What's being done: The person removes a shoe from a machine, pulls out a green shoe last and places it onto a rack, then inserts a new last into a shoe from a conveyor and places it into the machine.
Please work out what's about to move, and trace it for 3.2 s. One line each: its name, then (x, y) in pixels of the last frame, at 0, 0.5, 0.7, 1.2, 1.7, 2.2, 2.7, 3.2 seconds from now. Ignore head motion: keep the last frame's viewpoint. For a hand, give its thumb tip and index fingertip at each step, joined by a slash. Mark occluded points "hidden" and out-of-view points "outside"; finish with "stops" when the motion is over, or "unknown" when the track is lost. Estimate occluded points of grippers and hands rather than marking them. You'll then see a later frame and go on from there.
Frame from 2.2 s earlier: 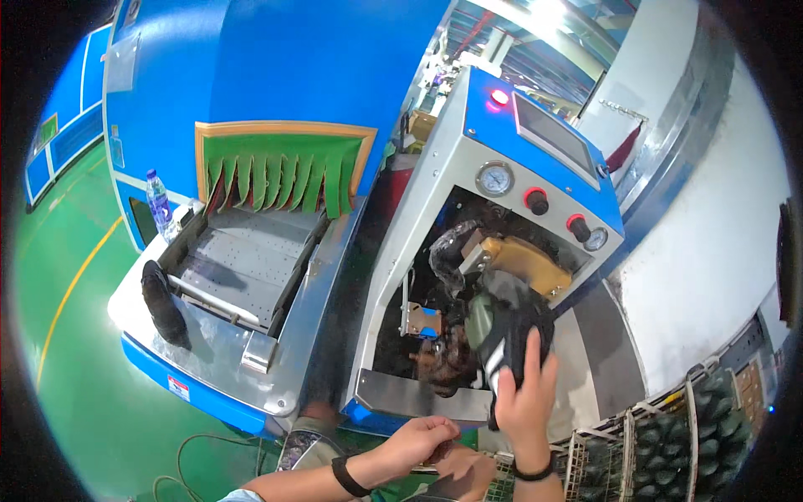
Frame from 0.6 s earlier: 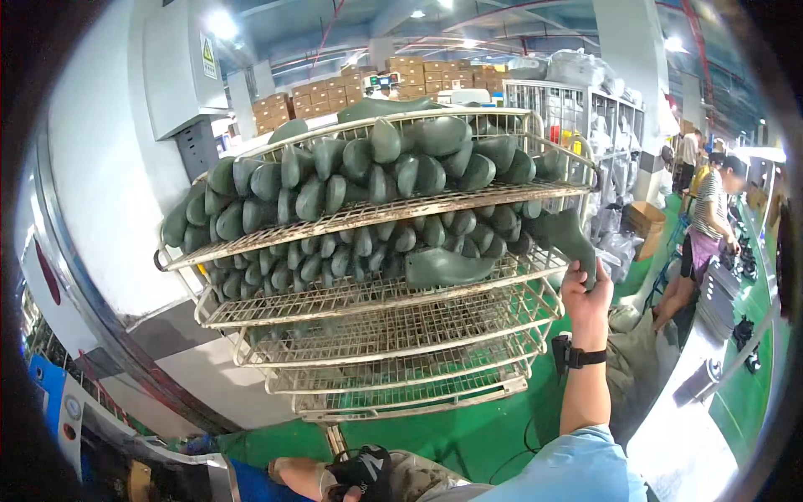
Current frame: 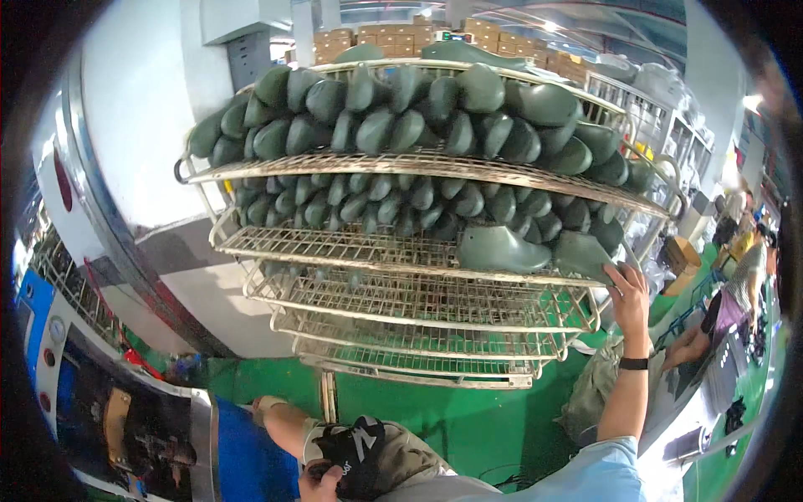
black sneaker with white markings: (351, 457) outside hidden hidden hidden hidden hidden hidden
left hand: (337, 467)/(337, 466) outside unknown
right hand: (612, 290)/(612, 264) (470, 295)/(471, 287) (328, 358)/(344, 357) (268, 462)/(266, 459) (278, 462)/(276, 459) (267, 478)/(261, 476) (265, 419)/(253, 401) unknown

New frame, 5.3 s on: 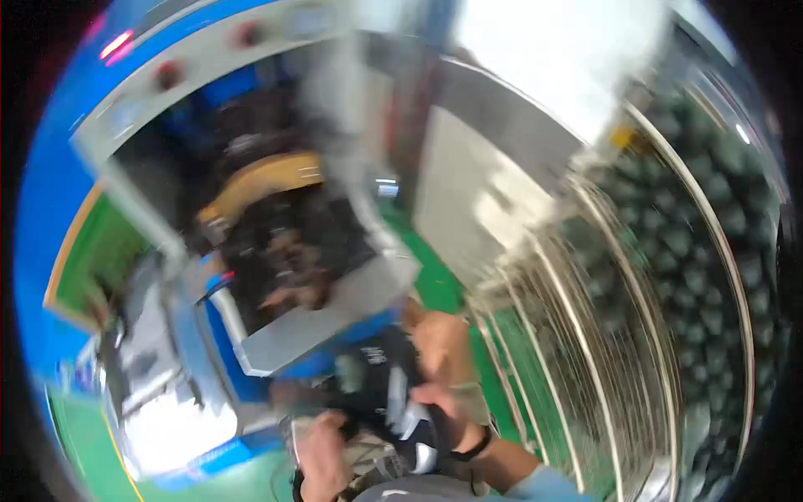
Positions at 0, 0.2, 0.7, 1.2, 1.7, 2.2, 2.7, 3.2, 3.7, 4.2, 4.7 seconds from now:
black sneaker with white markings: (389, 395) (393, 354) (299, 227) (298, 210) (283, 235) (365, 355) (414, 413) (419, 426) (240, 445) (122, 421) (131, 434)
green shoe last: (350, 371) hidden hidden hidden (272, 225) (313, 249) (413, 293) (619, 376) (617, 323) hidden hidden
left hand: (342, 428)/(345, 423) (371, 410)/(366, 417) (383, 413)/(385, 419) (365, 403)/(371, 401) (361, 389)/(370, 389) (359, 399)/(372, 388) (380, 432)/(371, 422) (365, 450)/(355, 438) (171, 462)/(167, 450) (124, 419)/(122, 429) (128, 336)/(128, 345)
right hand: (412, 406)/(402, 381) (416, 381)/(406, 303) (295, 233)/(285, 167) (297, 212)/(276, 147) (325, 274)/(298, 212) (397, 328)/(392, 262) (440, 355)/(446, 301) (617, 374)/(622, 375) (611, 330)/(624, 330) (465, 365)/(464, 352) (456, 367)/(450, 365)

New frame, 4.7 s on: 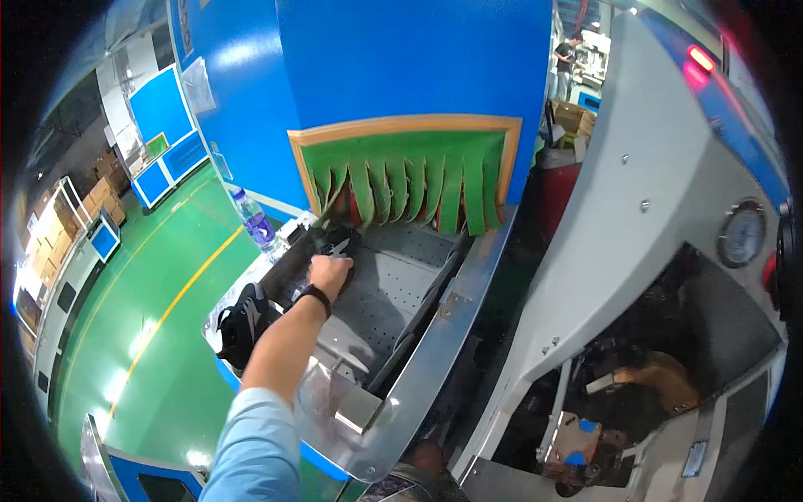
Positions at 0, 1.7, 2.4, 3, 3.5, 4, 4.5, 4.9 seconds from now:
black sneaker with white markings: (338, 242) outside (643, 454) (664, 453) outside outside outside (337, 452)
green shoe last: hidden outside (594, 486) (652, 415) (632, 488) outside hidden hidden
left hand: (344, 262)/(333, 265) outside (552, 497)/outside outside outside outside outside (258, 437)/(267, 421)
right hand: outside outside (642, 449)/(681, 384) (658, 456)/(715, 398) outside unknown

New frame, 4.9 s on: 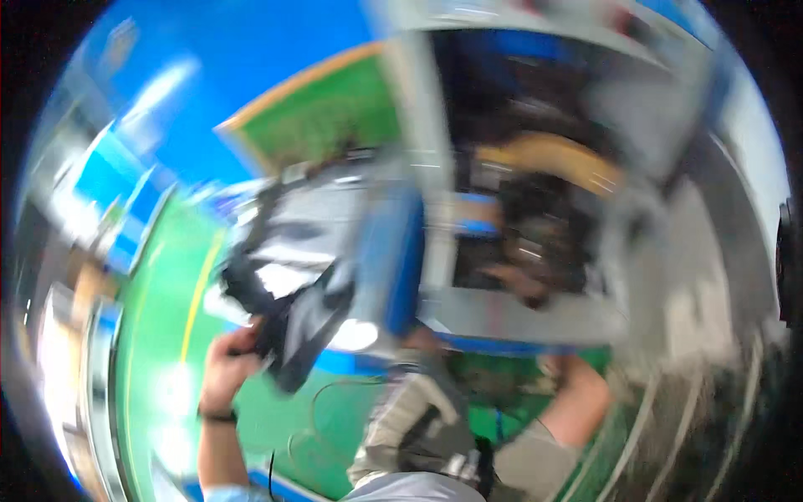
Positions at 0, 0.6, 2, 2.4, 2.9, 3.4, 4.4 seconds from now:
black sneaker with white markings: (246, 286) (218, 282) hidden hidden hidden hidden hidden
black sneaker with white markings: (307, 326) (242, 272) hidden hidden hidden hidden hidden
black sneaker with white markings: (324, 158) (324, 158) (324, 158) (314, 189) (455, 386) (581, 379) (590, 211)
green shoe last: hidden hidden hidden (319, 167) (447, 329) (560, 318) hidden
left hand: (254, 354)/(257, 338) (241, 304)/(233, 302) (312, 204)/(304, 193) (327, 198)/(316, 191) (455, 374)/(461, 368) (492, 384)/(491, 387) (497, 400)/(496, 398)
right hand: (665, 501)/(676, 500) (573, 398)/(578, 383) (558, 402)/(559, 405) (542, 391)/(543, 385) (456, 410)/(513, 344) (601, 381)/(602, 313) (574, 193)/(587, 126)

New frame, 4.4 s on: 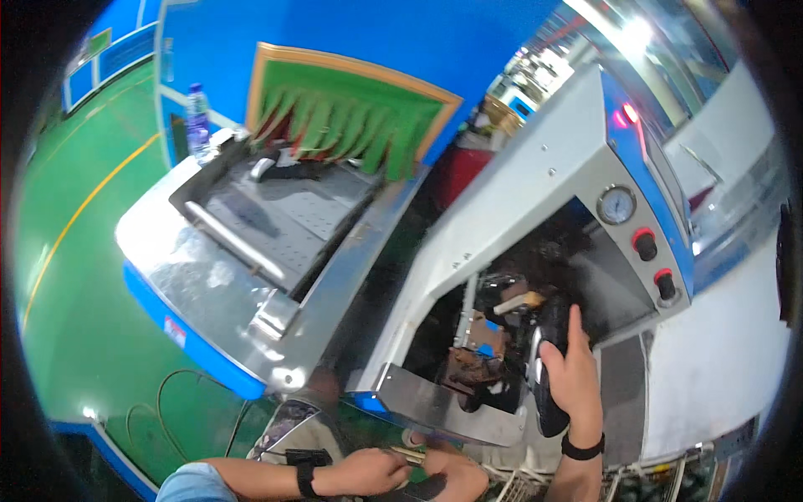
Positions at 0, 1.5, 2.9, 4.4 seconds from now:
black sneaker with white markings: (552, 364) (410, 491) (165, 236) (165, 236)
black sneaker with white markings: (286, 168) hidden (269, 164) (549, 396)
left hand: (410, 470)/(402, 467) (395, 479)/(389, 467) (270, 188)/(253, 179) (466, 419)/(464, 433)
right hand: (547, 347)/(578, 307) outside (448, 479)/(450, 472) (557, 387)/(585, 342)

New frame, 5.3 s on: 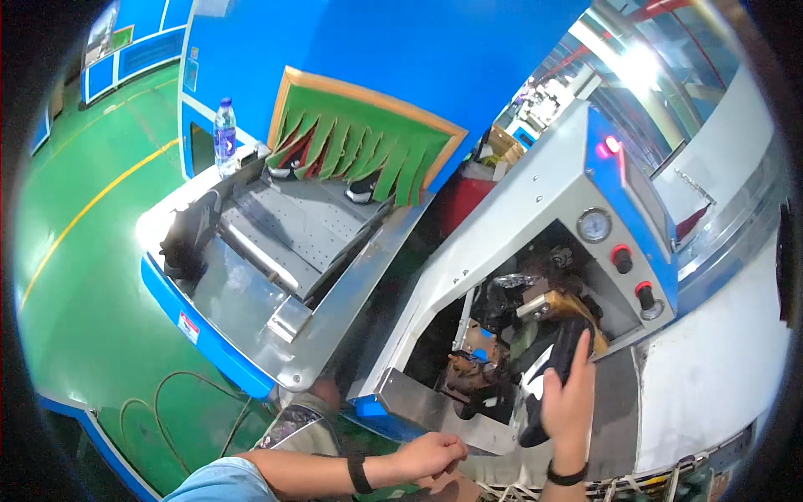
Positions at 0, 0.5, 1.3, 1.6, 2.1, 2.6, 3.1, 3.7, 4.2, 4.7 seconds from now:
black sneaker with white markings: (188, 241) (188, 241) (188, 241) (188, 241) (188, 241) (118, 291) hidden hidden hidden hidden
black sneaker with white markings: (552, 376) (456, 500) (384, 496) outside (253, 261) (148, 319) hidden hidden hidden hidden
green shoe last: (526, 339) (526, 393) outside outside hidden hidden hidden hidden hidden hidden
black sneaker with white markings: (361, 188) (361, 188) (361, 188) (361, 188) (361, 188) (361, 188) (361, 188) (361, 188) (342, 244) (438, 467)
left hand: (466, 448)/(462, 461) (455, 466)/(460, 484) (361, 481)/(363, 473) outside/(363, 499) (206, 281)/(205, 267) (133, 353)/(120, 341) unknown
right hand: (547, 375)/(580, 334) outside/(487, 497) outside unknown

